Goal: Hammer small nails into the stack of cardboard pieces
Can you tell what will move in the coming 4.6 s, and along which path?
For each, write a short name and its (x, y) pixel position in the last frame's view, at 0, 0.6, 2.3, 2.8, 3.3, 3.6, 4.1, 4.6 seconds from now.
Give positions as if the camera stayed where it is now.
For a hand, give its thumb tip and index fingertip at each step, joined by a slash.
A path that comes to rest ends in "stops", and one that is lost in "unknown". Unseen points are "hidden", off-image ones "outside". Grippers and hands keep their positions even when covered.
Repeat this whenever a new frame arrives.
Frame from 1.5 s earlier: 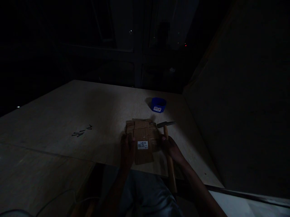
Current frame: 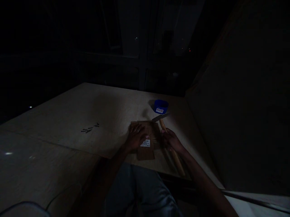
small dark nail: hidden hidden hidden hidden hidden (90, 134) (138, 123) hidden
left hand: (147, 137)/(146, 128) (141, 131)/(140, 124) (67, 138)/(64, 134) (73, 146)/(69, 140) (69, 149)/(73, 149) (89, 133)/(89, 133) (138, 121)/(136, 120) (149, 125)/(150, 124)
right hand: (161, 131)/(162, 135) (168, 131)/(167, 134) (170, 132)/(170, 133) unknown

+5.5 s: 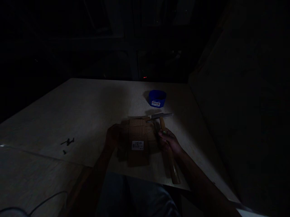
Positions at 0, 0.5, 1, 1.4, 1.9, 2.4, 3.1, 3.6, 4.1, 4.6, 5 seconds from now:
wooden-handled hammer: (166, 140) (164, 142) (164, 142) (164, 142) (164, 142) (164, 142) (164, 142) (156, 142) (154, 142) (156, 142) (159, 141)
left hand: (120, 127)/(124, 128) (134, 131)/(130, 134) unknown
right hand: (159, 133)/(161, 132) (156, 135)/(159, 133) (156, 134)/(159, 134) (156, 135)/(159, 134) (155, 135)/(159, 134) (155, 135)/(159, 134) (156, 136)/(159, 134) (147, 139)/(151, 135) (145, 140)/(150, 135) (149, 141)/(151, 134) (151, 135)/(155, 132)

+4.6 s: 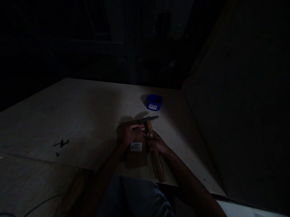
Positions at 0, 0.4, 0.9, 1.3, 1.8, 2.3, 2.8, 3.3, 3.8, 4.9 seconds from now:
wooden-handled hammer: (153, 143) (156, 142) (157, 141) (158, 141) (160, 138) (156, 144) (158, 142) (157, 142) (158, 141) (161, 141)
right hand: (146, 141)/(148, 135) (149, 136)/(152, 133) (149, 137)/(152, 134) (150, 137)/(153, 133) (154, 131)/(155, 133) (152, 139)/(150, 142) (152, 139)/(150, 142) (152, 138)/(151, 140) (154, 132)/(153, 138) (156, 131)/(155, 135)

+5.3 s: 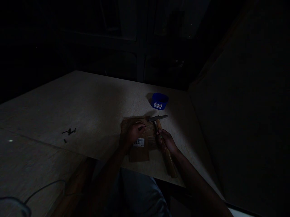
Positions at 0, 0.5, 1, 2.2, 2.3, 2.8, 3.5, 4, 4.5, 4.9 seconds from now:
small dark nail: (65, 141) (65, 141) hidden (110, 129) (121, 127) (133, 126) (146, 126) stops
left hand: (145, 128)/(147, 127) (125, 116)/(124, 113) unknown

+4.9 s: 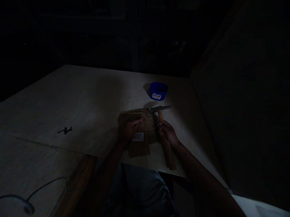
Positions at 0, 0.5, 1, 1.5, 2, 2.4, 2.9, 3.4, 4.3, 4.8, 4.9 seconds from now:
wooden-handled hammer: (164, 131) (164, 132) (164, 131) (164, 132) (164, 132) (164, 132) (159, 131) (160, 132) (158, 132) (156, 132) (156, 132)
left hand: (141, 121)/(144, 118) (142, 120)/(142, 117) (140, 121)/(143, 118) (141, 120)/(140, 115) (141, 120)/(144, 118) (142, 120)/(143, 118) (142, 121)/(138, 112) (142, 121)/(142, 115) (142, 122)/(143, 118) stops
right hand: (159, 122)/(159, 125) (159, 122)/(158, 125) (159, 122)/(159, 125) (159, 122)/(159, 125) (159, 122)/(159, 126) (158, 122)/(159, 126) (153, 128)/(155, 135) (154, 129)/(152, 131) (152, 129)/(150, 132) (150, 126)/(148, 129) (150, 127)/(148, 128)

